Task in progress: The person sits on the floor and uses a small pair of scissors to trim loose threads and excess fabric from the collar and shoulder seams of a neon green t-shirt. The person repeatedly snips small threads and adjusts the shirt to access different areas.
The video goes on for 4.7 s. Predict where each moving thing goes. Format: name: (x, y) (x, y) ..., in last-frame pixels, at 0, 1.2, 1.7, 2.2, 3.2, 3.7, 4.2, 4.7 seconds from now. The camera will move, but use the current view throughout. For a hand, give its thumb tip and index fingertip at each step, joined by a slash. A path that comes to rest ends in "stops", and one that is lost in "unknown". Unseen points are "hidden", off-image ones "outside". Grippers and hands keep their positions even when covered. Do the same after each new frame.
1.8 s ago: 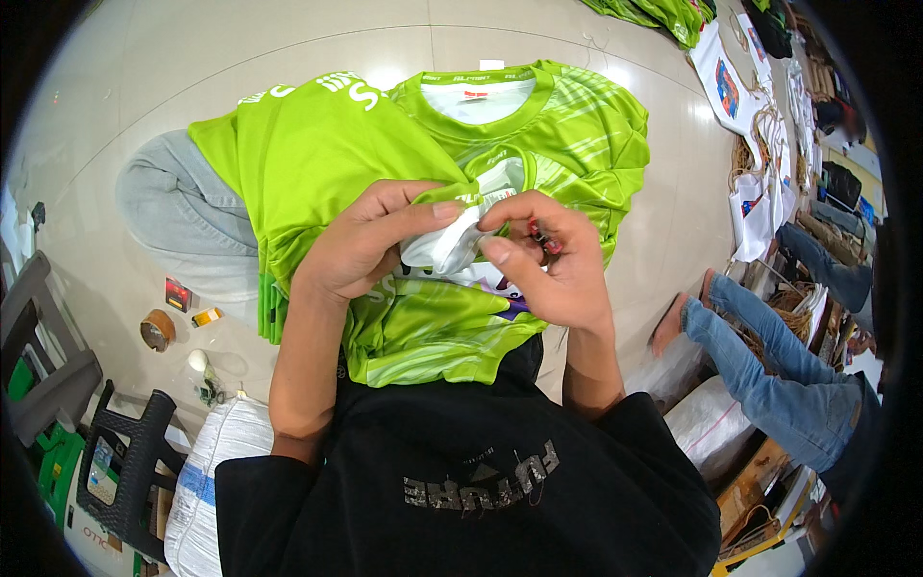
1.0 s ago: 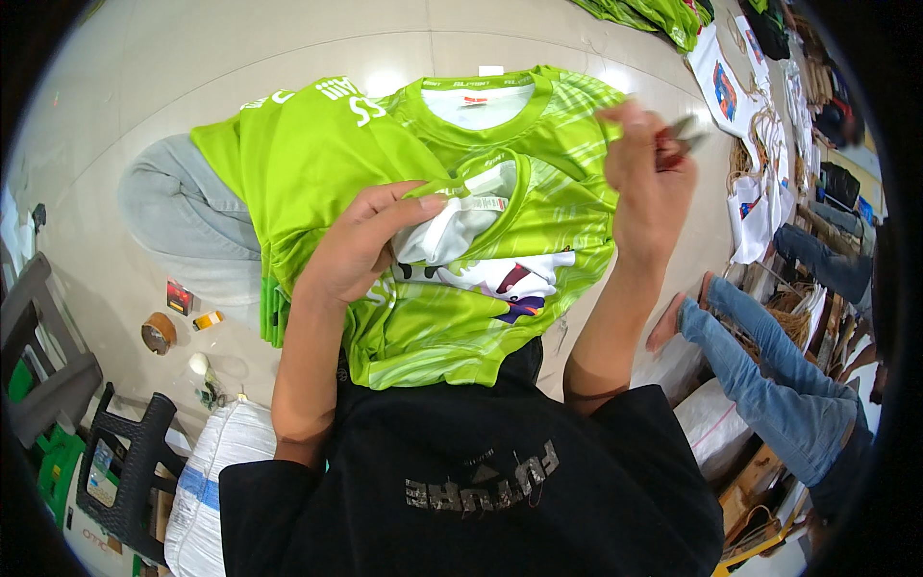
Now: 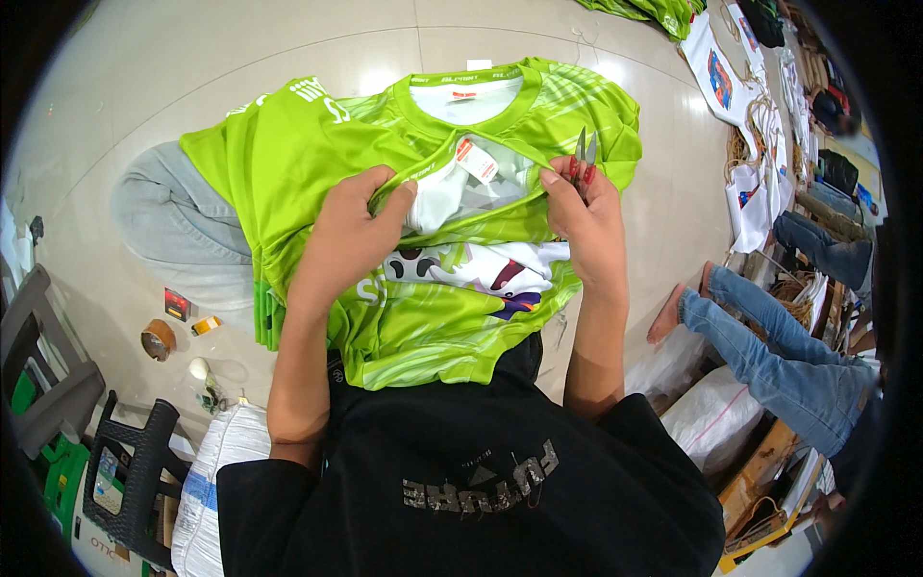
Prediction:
neon green printed t-shirt: (440, 274) (439, 273) (440, 272) (443, 271) (450, 266) (452, 268) (442, 295) (435, 310)
small red-handled thread snips: (583, 164) (563, 194) (583, 201) (595, 183) (650, 173) (651, 178) (645, 284) (635, 175)
left hand: (409, 187)/(399, 192) (498, 160)/(486, 173) (496, 142)/(492, 153) (443, 184)/(421, 161) (336, 149)/(333, 128) (374, 185)/(374, 177) (349, 382)/(338, 361) (312, 308)/(283, 280)
right hand: (547, 175)/(548, 177) (532, 217)/(533, 193) (561, 215)/(555, 214) (563, 192)/(561, 160) (620, 158)/(623, 158) (622, 163)/(622, 166) (610, 286)/(606, 280) (601, 170)/(598, 174)

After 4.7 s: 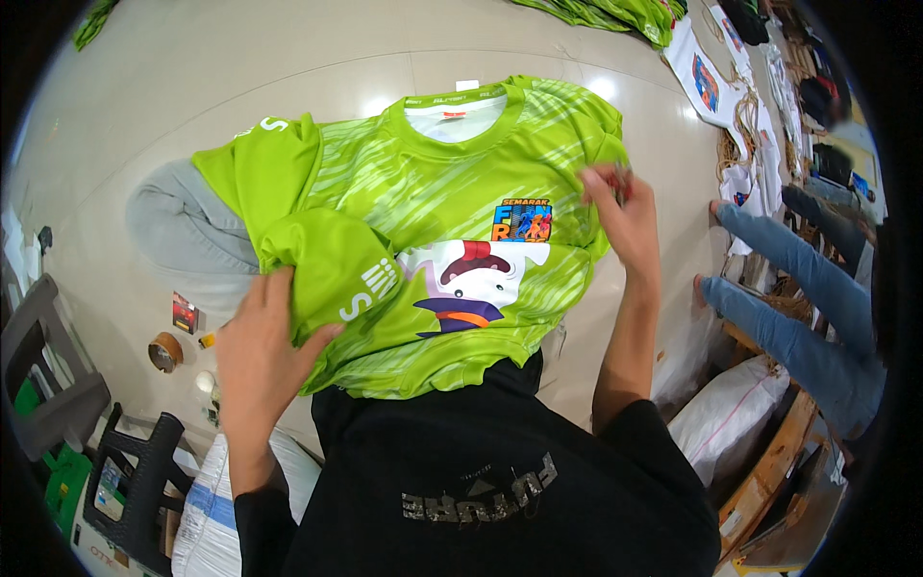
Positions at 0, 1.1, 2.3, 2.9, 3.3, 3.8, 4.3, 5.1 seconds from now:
neon green printed t-shirt: (454, 195) (475, 190) (468, 196) stops
small red-handled thread snips: (620, 182) (533, 252) (524, 196) (520, 194) (515, 195) (546, 176) (517, 198) (516, 200)
left hand: (316, 318)/(288, 291) (473, 180)/(458, 206) (455, 173)/(457, 199) (456, 172)/(456, 202) (453, 176)/(461, 197) (456, 173)/(459, 199) (453, 175)/(460, 197) (458, 180)/(462, 201)
right hand: (586, 180)/(585, 184) (492, 232)/(503, 211) (511, 208)/(522, 175) (506, 205)/(520, 172) (503, 206)/(513, 178) (528, 186)/(538, 166) (500, 213)/(511, 184) (502, 207)/(511, 185)

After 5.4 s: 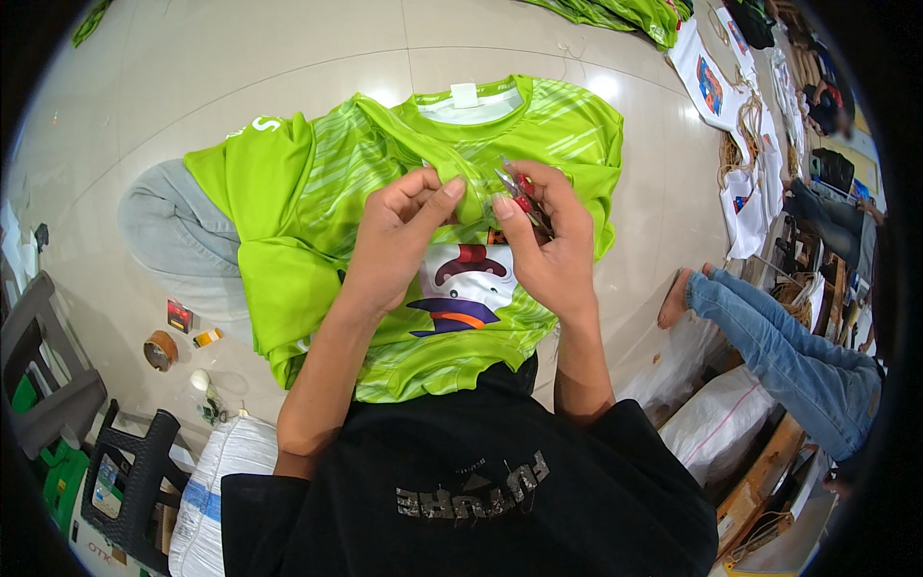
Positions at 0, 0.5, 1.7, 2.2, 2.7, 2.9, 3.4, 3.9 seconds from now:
neon green printed t-shirt: (469, 205) (466, 200) (462, 200) (449, 200) (449, 196) (442, 199) (426, 212) (429, 214)
small red-handled thread snips: (522, 193) (569, 180) (530, 240) (557, 262) (563, 206) (497, 177) (467, 181) (467, 182)
left hand: (459, 183)/(455, 209) (446, 176)/(457, 184) (441, 170)/(441, 172) (395, 147)/(384, 135) (411, 157)/(394, 140) (415, 169)/(397, 153) (417, 175)/(400, 159) (418, 175)/(403, 161)
right hand: (499, 202)/(512, 172) (535, 176)/(535, 179) (489, 241)/(494, 227) (528, 275)/(527, 262) (530, 219)/(534, 194) (485, 194)/(490, 168) (447, 198)/(464, 171) (448, 195)/(465, 176)

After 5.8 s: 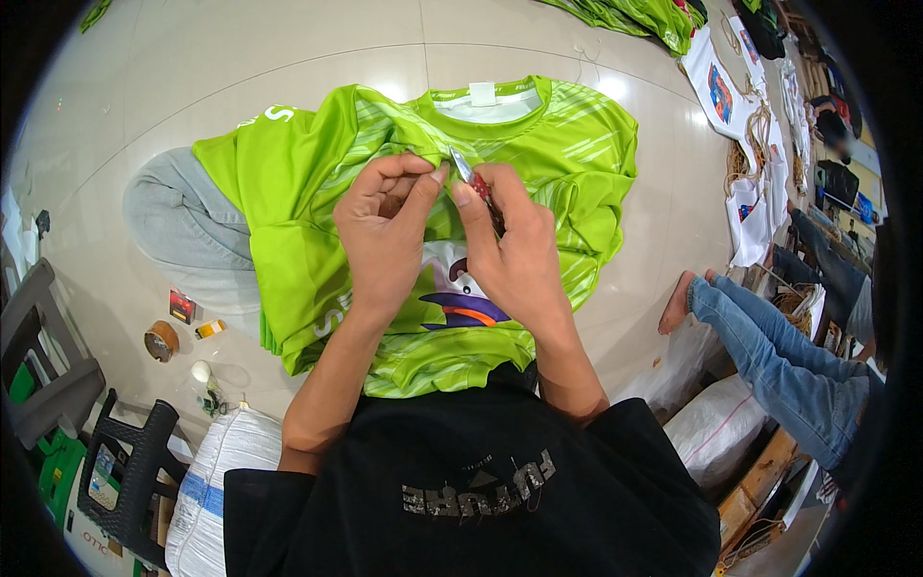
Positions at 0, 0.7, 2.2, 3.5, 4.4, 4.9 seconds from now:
neon green printed t-shirt: (443, 213) (457, 212) (453, 202) (438, 209) (421, 215) (421, 215)
small red-handled thread snips: (477, 186) (514, 174) (519, 172) (552, 140) (459, 198) (463, 199)
left hand: (435, 172)/(427, 165) (444, 181)/(434, 170) (420, 173)/(424, 133) (391, 156)/(402, 169) (389, 160)/(398, 162) (394, 163)/(399, 163)
right hand: (464, 195)/(476, 188) (480, 151)/(486, 144) (491, 186)/(487, 195) (528, 134)/(528, 139) (444, 218)/(463, 199) (448, 212)/(464, 200)

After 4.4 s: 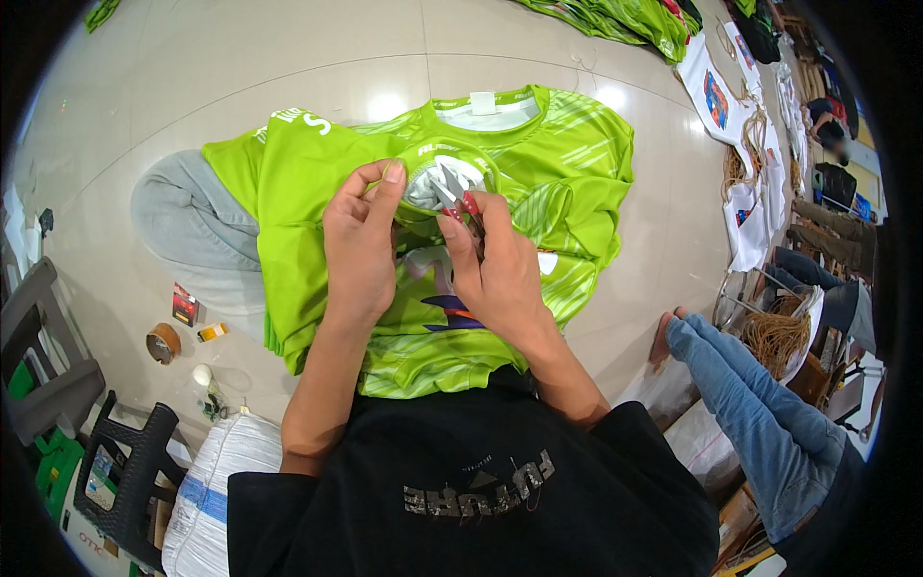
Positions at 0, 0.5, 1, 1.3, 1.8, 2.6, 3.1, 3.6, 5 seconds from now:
neon green printed t-shirt: (424, 219) (425, 220) (424, 220) (430, 220) (437, 223) (433, 214) (442, 215) (461, 221) (451, 226)
small red-handled thread snips: (461, 203) (465, 204) (466, 203) (487, 188) (490, 166) (544, 230) (592, 196) (610, 205) (526, 210)
left hand: (394, 166)/(402, 168) (399, 169)/(403, 169) (398, 170)/(402, 170) (401, 171)/(402, 172) (419, 179)/(416, 178) (393, 163)/(396, 159) (385, 147)/(375, 126) (494, 224)/(508, 189) (460, 178)/(449, 178)
right hand: (446, 223)/(465, 204) (451, 217)/(466, 205) (454, 215)/(466, 206) (475, 202)/(476, 192) (462, 162)/(473, 162) (502, 220)/(522, 206) (552, 201)/(550, 197) (582, 213)/(581, 221) (518, 220)/(527, 199)

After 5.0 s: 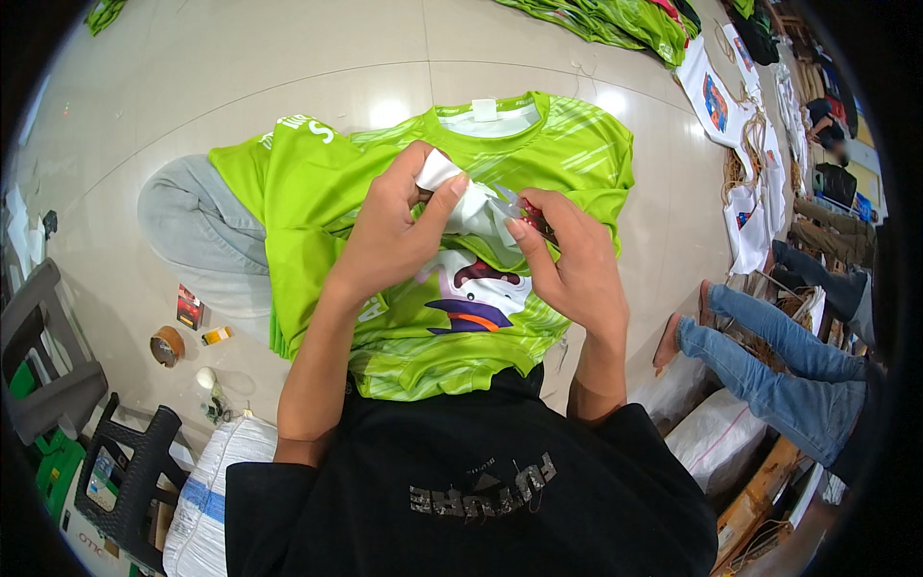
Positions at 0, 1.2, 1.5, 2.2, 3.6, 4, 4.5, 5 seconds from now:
neon green printed t-shirt: (454, 231) (457, 236) (457, 236) (461, 236) (471, 240) stops
left hand: (463, 184)/(452, 184) (457, 186)/(449, 183) (459, 184)/(451, 181) (463, 190)/(456, 191) (478, 207)/(465, 199) stops
right hand: (520, 224)/(528, 204) (499, 237)/(515, 217) (499, 234)/(515, 218) (503, 236)/(519, 216) (518, 240)/(527, 224) (514, 241)/(523, 223) (515, 240)/(523, 223) (525, 218)/(531, 203)

